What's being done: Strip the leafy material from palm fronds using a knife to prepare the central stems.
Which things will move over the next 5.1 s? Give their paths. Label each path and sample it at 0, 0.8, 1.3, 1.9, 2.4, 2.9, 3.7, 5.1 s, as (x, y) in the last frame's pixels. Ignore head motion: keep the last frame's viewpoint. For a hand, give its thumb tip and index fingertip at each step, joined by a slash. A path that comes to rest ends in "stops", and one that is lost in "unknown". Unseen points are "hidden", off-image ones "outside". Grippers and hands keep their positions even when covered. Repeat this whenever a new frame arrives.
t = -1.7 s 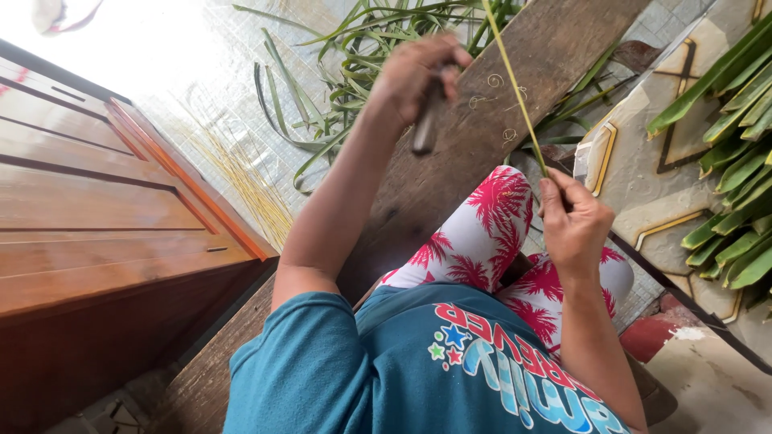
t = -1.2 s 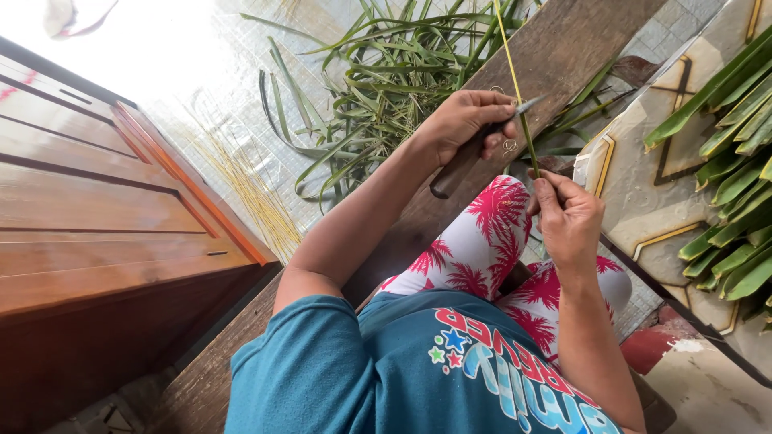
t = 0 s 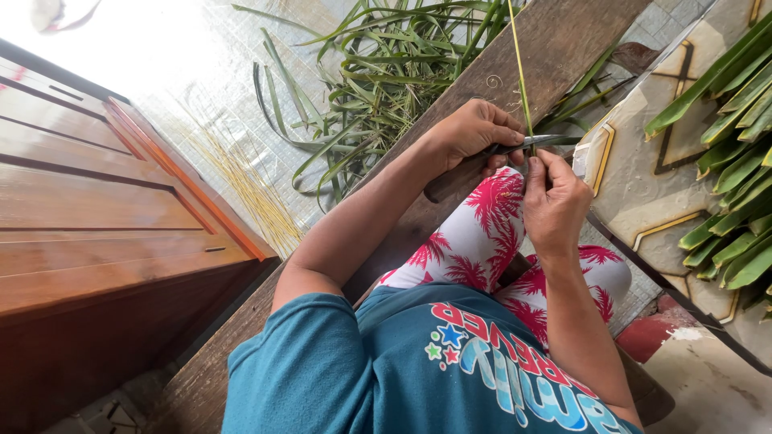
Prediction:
wooden-handled knife: (489, 159) (458, 117) (481, 144) (464, 128) (478, 144) (475, 145) (449, 121) (482, 149)
thin yellow palm midrib: (526, 102) (521, 99) (520, 94) (505, 94) (517, 93) (515, 95) (508, 97) (524, 96)
left hand: (521, 141)/(526, 137) (492, 89)/(502, 81) (518, 127)/(523, 122) (494, 103)/(497, 100) (511, 124)/(520, 116) (511, 124)/(516, 121) (481, 96)/(492, 90) (519, 134)/(528, 128)
right hand: (542, 156)/(534, 150) (536, 148)/(521, 154) (531, 131)/(516, 143) (523, 156)/(507, 157) (533, 136)/(519, 139) (535, 144)/(524, 142) (526, 161)/(514, 164) (539, 147)/(534, 153)

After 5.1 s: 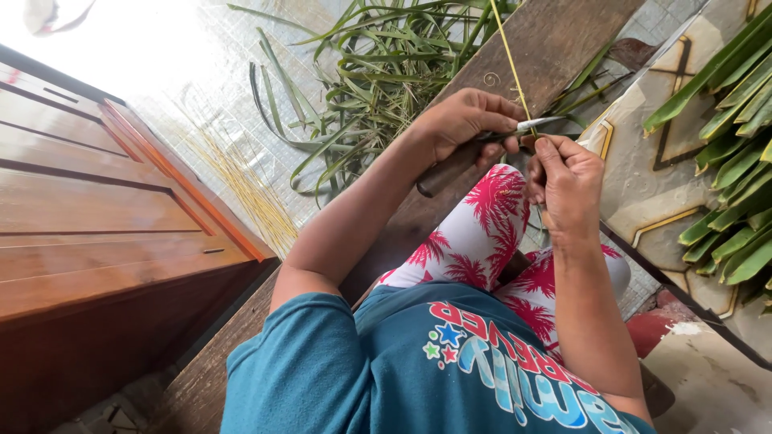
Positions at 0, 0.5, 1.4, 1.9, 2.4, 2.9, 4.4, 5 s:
wooden-handled knife: (479, 145) (463, 132) (488, 150) (485, 144) (487, 150) (480, 146) (400, 78) (541, 143)
thin yellow palm midrib: (520, 90) (511, 97) (536, 95) (517, 97) (527, 99) (517, 98) (518, 133) (568, 104)
left hand: (516, 128)/(524, 123) (501, 108)/(509, 104) (520, 127)/(532, 116) (510, 122)/(518, 115) (518, 129)/(528, 119) (514, 127)/(524, 121) (407, 37)/(415, 29) (597, 123)/(582, 130)
right hand: (536, 141)/(531, 148) (530, 157)/(518, 160) (550, 144)/(548, 139) (542, 153)/(543, 150) (546, 153)/(544, 148) (534, 157)/(531, 156) (603, 214)/(607, 210) (588, 159)/(585, 160)

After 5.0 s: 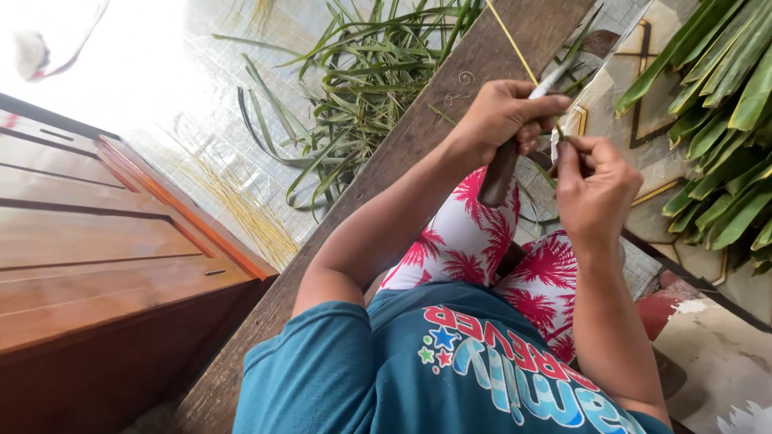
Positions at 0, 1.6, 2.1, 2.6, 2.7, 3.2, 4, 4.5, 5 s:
wooden-handled knife: (519, 130) (415, 36) (370, 18) (334, 37) (328, 26) (467, 119) (443, 117) (447, 126) (448, 122)
thin yellow palm midrib: (539, 90) (523, 127) (632, 199) (769, 289) (749, 279) (628, 202) (629, 192) (615, 221) (604, 212)
left hand: (568, 106)/(555, 114) outside outside (387, 33)/(383, 22) (372, 10)/(369, 20) (509, 102)/(513, 96) (476, 93)/(465, 104) (484, 109)/(477, 117) (487, 110)/(481, 118)
right hand: (565, 141)/(563, 142) (572, 210)/(569, 196) unknown

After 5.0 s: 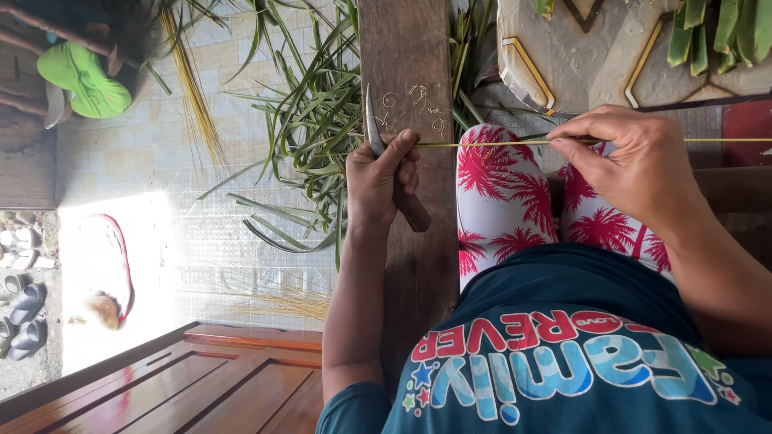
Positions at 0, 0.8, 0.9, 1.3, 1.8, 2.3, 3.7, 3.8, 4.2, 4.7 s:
wooden-handled knife: (388, 169) (359, 169) (357, 169) (362, 175) (353, 191) (420, 170) (404, 140) (398, 143) (393, 146) (377, 152)
thin yellow palm midrib: (579, 141) (456, 148) (462, 149) (426, 132) (447, 160) (552, 97) (495, 166) (488, 166) (456, 160) (443, 170)
left hand: (410, 134)/(411, 143) (371, 131)/(376, 143) (360, 123)/(366, 124) (330, 126)/(375, 125) (345, 166)/(347, 135) (424, 132)/(434, 146) (400, 106)/(411, 95) (398, 109)/(404, 95) (396, 118)/(405, 100) (383, 120)/(391, 131)
right hand: (554, 140)/(554, 134) (491, 153)/(504, 171) (497, 159)/(498, 173) (449, 149)/(440, 140) (412, 149)/(405, 149) (535, 78)/(519, 83) (446, 130)/(438, 133) (440, 134)/(431, 137) (439, 153)/(429, 150) (434, 172)/(424, 167)

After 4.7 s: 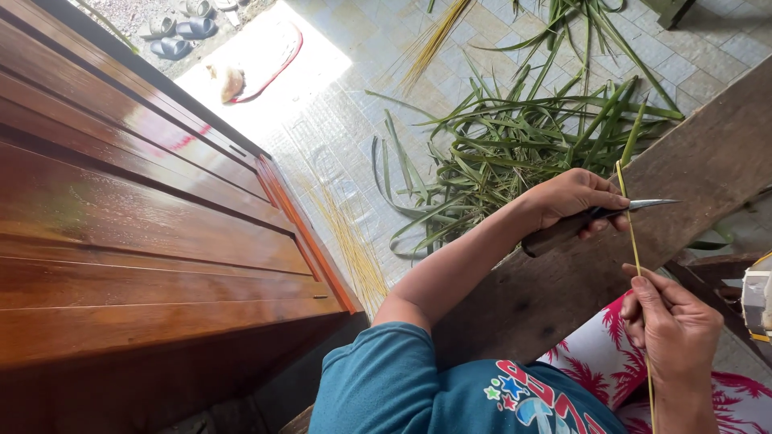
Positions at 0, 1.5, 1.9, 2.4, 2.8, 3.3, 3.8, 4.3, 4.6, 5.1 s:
wooden-handled knife: (591, 216) (567, 218) (547, 211) (574, 222) (566, 213) (566, 220) (554, 205) (576, 219) (565, 213) (571, 219)
thin yellow palm midrib: (641, 283) (625, 259) (614, 262) (642, 289) (631, 312) (646, 311) (633, 310) (647, 311) (641, 315) (655, 319)
left hand: (629, 203)/(622, 216) (604, 207)/(604, 210) (580, 182)/(586, 186) (609, 210)/(625, 209) (600, 201)/(606, 201) (604, 205)/(619, 201) (588, 184)/(598, 182) (612, 209)/(622, 208) (605, 201)/(613, 201) (608, 207)/(627, 203)
right hand: (633, 277)/(626, 266) (627, 268)/(633, 252) (617, 276)/(620, 258) (632, 270)/(639, 256) (620, 282)/(624, 266) (636, 273)/(630, 263) (622, 285)/(625, 270) (635, 263)/(622, 257) (629, 271)/(618, 262) (642, 268)/(628, 260)

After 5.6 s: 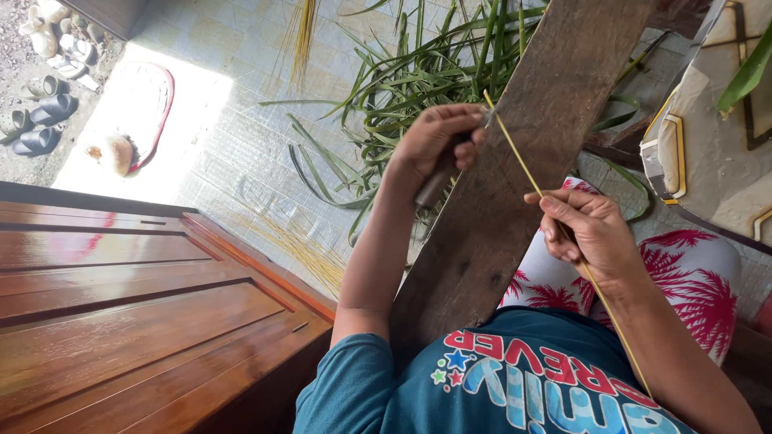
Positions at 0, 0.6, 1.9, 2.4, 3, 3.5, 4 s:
wooden-handled knife: (452, 154) (468, 162) (455, 163) (466, 150) (463, 163) (467, 152) hidden
thin yellow palm midrib: (572, 244) (581, 238) (579, 239) (576, 239) (581, 242) (575, 243) (591, 258)
left hand: (473, 119)/(484, 111) (496, 139)/(503, 134) (483, 130)/(500, 116) (493, 126)/(502, 120) (491, 131)/(503, 120) (494, 126)/(505, 119) (446, 103)/(424, 80)
right hand: (542, 205)/(526, 202) (548, 187)/(526, 187) (552, 190)/(536, 189) (547, 193)/(536, 189) (558, 191)/(540, 188) (550, 194)/(531, 193) (567, 218)/(550, 217)

